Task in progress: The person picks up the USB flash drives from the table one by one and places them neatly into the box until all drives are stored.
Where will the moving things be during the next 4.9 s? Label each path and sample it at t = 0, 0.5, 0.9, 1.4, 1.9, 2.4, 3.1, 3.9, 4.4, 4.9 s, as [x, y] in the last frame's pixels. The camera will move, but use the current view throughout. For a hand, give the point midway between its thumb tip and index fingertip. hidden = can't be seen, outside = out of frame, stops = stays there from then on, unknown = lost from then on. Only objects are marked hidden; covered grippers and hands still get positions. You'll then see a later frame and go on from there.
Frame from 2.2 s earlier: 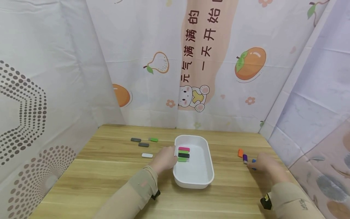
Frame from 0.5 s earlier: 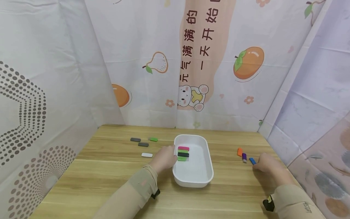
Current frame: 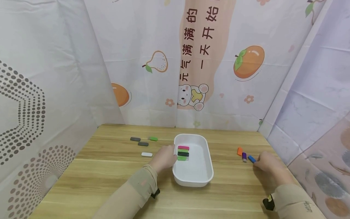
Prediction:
blue USB flash drive: [252, 159] [251, 156] [251, 152] [247, 148] [241, 141] [232, 136] [217, 137] [204, 140] [197, 145] [192, 148]

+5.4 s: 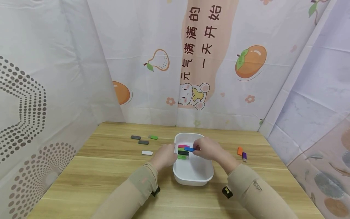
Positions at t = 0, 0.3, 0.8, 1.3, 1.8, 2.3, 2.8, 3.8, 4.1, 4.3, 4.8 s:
blue USB flash drive: [189, 149] [188, 151] [185, 157] [184, 160] stops
right hand: [192, 154] [191, 156] [190, 160] [188, 164] [188, 164] [187, 164] [187, 161] [195, 146] [201, 144] [206, 142] [215, 140]

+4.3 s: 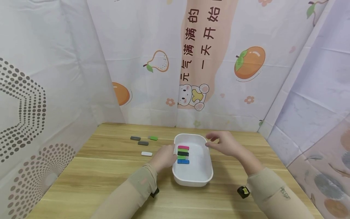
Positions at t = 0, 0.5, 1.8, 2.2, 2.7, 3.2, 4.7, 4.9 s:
right hand: [206, 143] [215, 141] [237, 138] [243, 139] [246, 142] [248, 148] [246, 164] [246, 164]

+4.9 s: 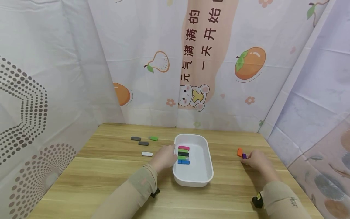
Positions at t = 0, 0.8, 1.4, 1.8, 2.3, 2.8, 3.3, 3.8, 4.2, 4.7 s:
purple USB flash drive: [244, 156] [246, 157] [246, 157] [246, 158] [249, 154] [251, 151] [248, 148] [246, 145] [243, 144] [236, 142]
right hand: [247, 165] [248, 165] [250, 167] [250, 166] [252, 163] [255, 158] [253, 154] [250, 152] [247, 151] [240, 149]

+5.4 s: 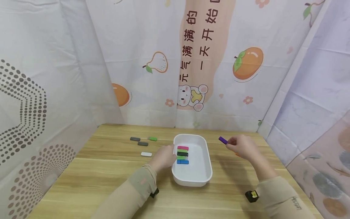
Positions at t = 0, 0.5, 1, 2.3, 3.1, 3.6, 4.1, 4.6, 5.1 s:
purple USB flash drive: [224, 141] [216, 141] [210, 143] [196, 149] [189, 155] [186, 158] [184, 161] [182, 164] [181, 164]
right hand: [227, 147] [219, 147] [214, 149] [200, 155] [193, 160] [190, 163] [188, 165] [186, 167] [187, 168]

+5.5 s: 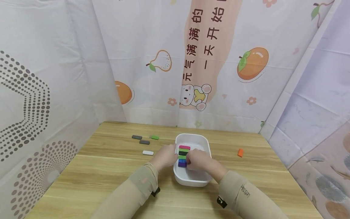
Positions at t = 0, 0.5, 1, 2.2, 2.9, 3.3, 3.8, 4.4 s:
right hand: [189, 168] [189, 168] [188, 169] [191, 151] [201, 137] [211, 132] [222, 129] [231, 130]

